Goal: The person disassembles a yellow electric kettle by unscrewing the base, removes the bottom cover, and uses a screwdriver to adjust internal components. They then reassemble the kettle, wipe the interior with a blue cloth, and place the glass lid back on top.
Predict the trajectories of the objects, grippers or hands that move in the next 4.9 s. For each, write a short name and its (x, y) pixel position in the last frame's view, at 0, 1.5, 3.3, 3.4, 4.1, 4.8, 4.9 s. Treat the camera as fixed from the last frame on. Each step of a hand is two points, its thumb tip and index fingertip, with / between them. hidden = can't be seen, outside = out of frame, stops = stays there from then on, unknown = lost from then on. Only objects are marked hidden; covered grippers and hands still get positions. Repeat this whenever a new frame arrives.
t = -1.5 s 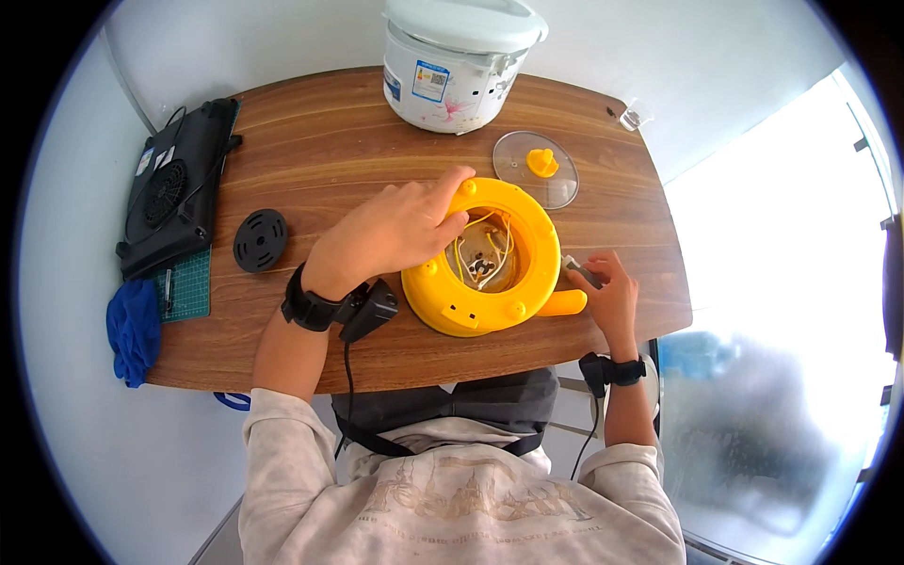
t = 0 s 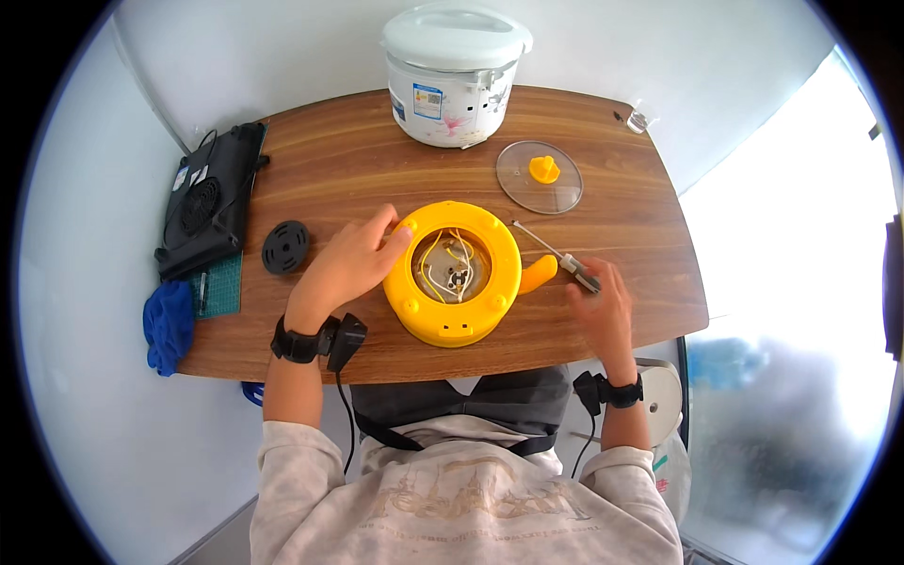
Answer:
round black bottom cover: (285, 247) (290, 236) (457, 268) (457, 269) stops
left hand: (408, 231)/(393, 232) (308, 256)/(274, 218) (442, 293)/(454, 253) (442, 293)/(453, 253) (426, 288)/(437, 241) (429, 323)/(429, 286) (430, 327)/(431, 291)
right hand: (569, 290)/(581, 262) (545, 314)/(564, 263) (549, 327)/(562, 272) (548, 325)/(559, 271) (510, 304)/(504, 276) (498, 331)/(488, 304) (498, 334)/(490, 308)

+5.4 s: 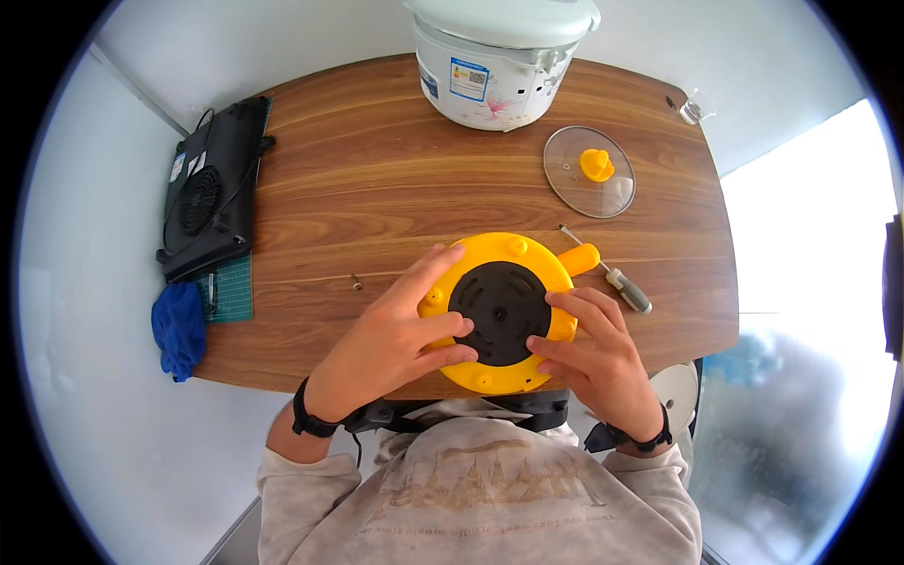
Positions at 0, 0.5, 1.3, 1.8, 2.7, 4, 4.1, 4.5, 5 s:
small metal screw: (356, 284) (356, 284) (356, 284) (359, 288) (499, 321) (492, 321) stops
left hand: (470, 363)/(460, 335) (465, 356)/(453, 340) (351, 301)/(353, 277) (355, 287)/(355, 279) (490, 315)/(489, 305) (481, 318)/(489, 304) (480, 322)/(484, 312) (483, 326)/(486, 317) (483, 329)/(488, 321)

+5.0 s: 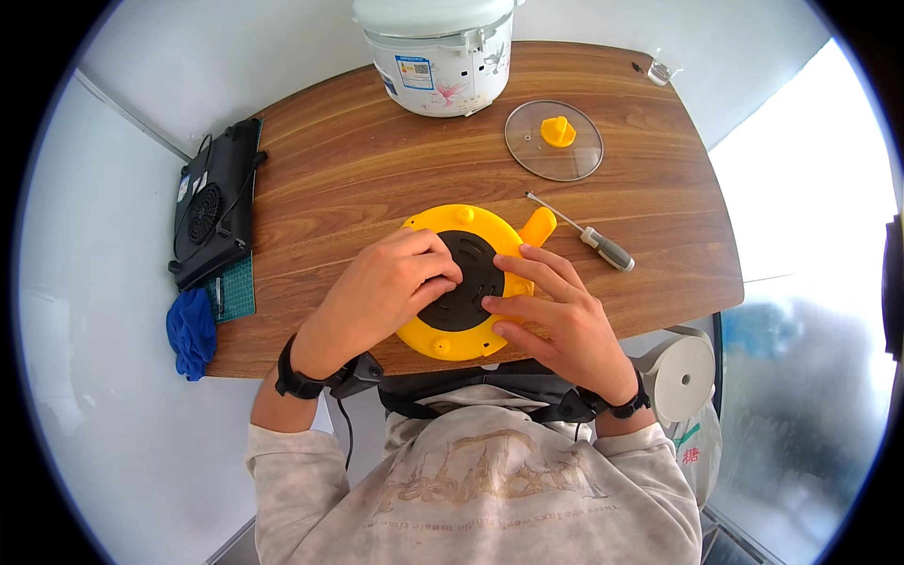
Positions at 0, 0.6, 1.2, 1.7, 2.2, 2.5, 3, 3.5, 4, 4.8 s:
left hand: (446, 289)/(451, 281) (442, 290)/(448, 269) (438, 312)/(435, 271) (438, 317)/(426, 302) (439, 313)/(423, 298) (443, 312)/(425, 296) stops

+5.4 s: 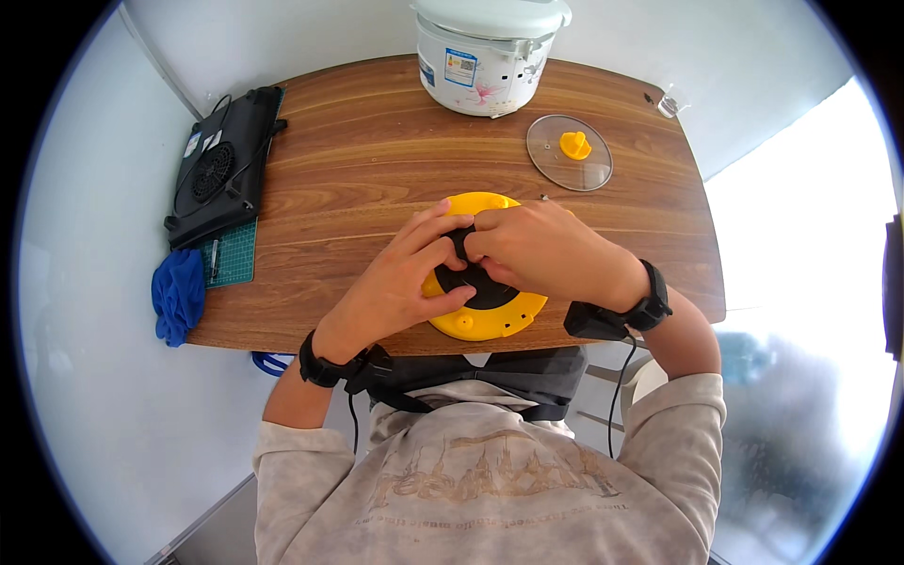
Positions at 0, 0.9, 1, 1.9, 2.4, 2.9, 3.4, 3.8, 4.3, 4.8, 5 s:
grey-handled screwdriver: (596, 240) (596, 240) (596, 240) (594, 241) (659, 205) (603, 236) (576, 229) (564, 227) (538, 217) (508, 219) (514, 218)
right hand: (487, 268)/(483, 258) (621, 243)/(625, 243) (622, 251)/(625, 248) (615, 273)/(625, 257) (680, 228)/(690, 205) (629, 230)/(633, 186) (595, 217)/(597, 181) (572, 212)/(584, 175) (529, 210)/(538, 135) (529, 182)/(505, 121) (532, 185)/(520, 120)

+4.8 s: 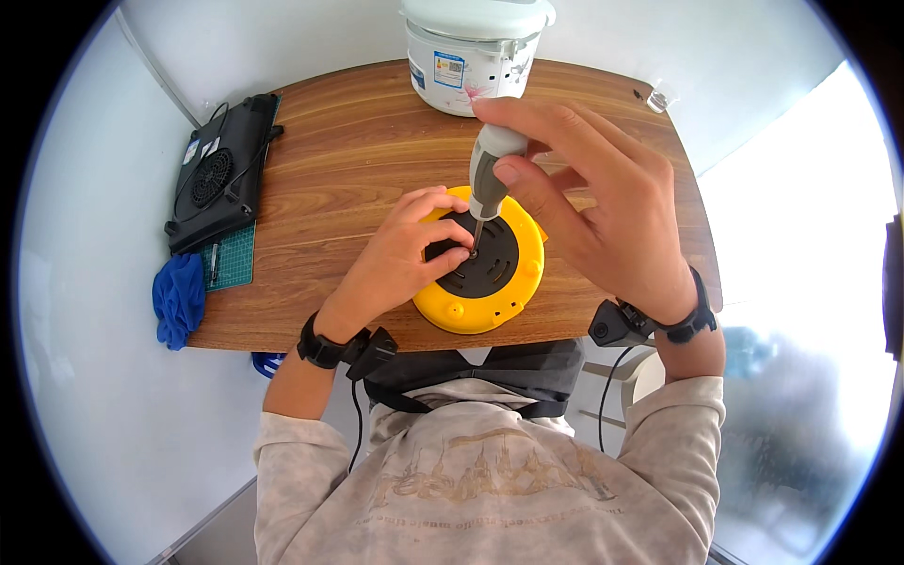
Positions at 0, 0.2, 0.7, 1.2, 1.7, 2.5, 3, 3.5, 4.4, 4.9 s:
grey-handled screwdriver: (486, 198) (491, 197) (502, 212) (473, 199) (486, 202) (485, 200) (497, 207) (496, 189) (497, 199) (487, 199)
right hand: (510, 168)/(483, 111) (512, 171)/(498, 110) (488, 188)/(527, 144) (460, 221)/(441, 149) (459, 214)/(474, 158) (475, 211)/(453, 148) (461, 197)/(497, 139) (455, 205)/(461, 141) (466, 228)/(488, 157) (466, 208)/(488, 151)

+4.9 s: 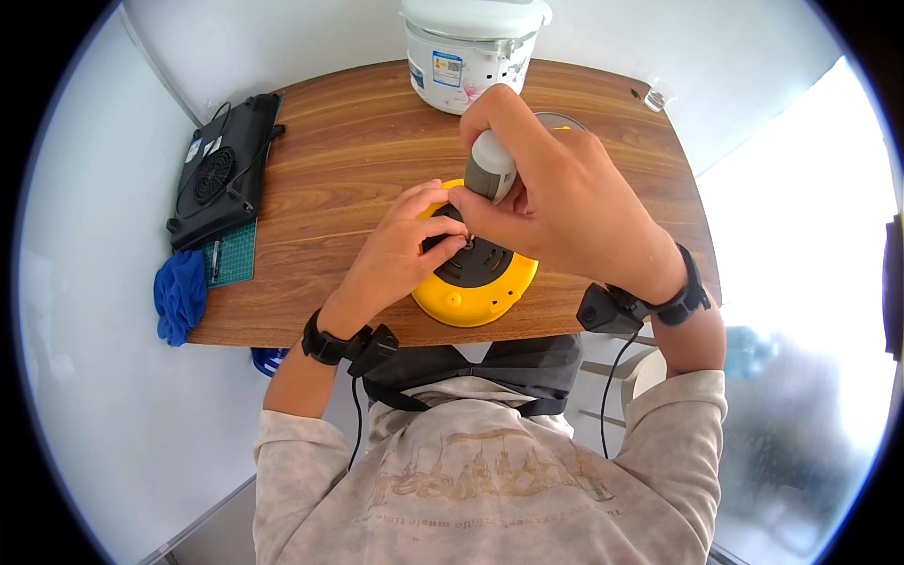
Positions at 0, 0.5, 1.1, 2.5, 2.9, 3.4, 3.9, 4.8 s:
grey-handled screwdriver: (482, 189) (489, 187) (478, 184) (474, 194) (455, 206) (475, 203) (472, 202) (479, 204)
left hand: (460, 245)/(461, 237) (458, 247)/(459, 238) (457, 246)/(461, 237) (474, 229)/(469, 215) (462, 235)/(447, 230) (475, 228)/(479, 220) (469, 227)/(470, 229) (481, 231)/(462, 228)
right hand: (461, 198)/(481, 142) (467, 193)/(476, 131) (459, 202)/(456, 133) (437, 189)/(484, 136) (469, 200)/(437, 155) (438, 180)/(498, 143) (468, 205)/(460, 145) (442, 169)/(509, 136)

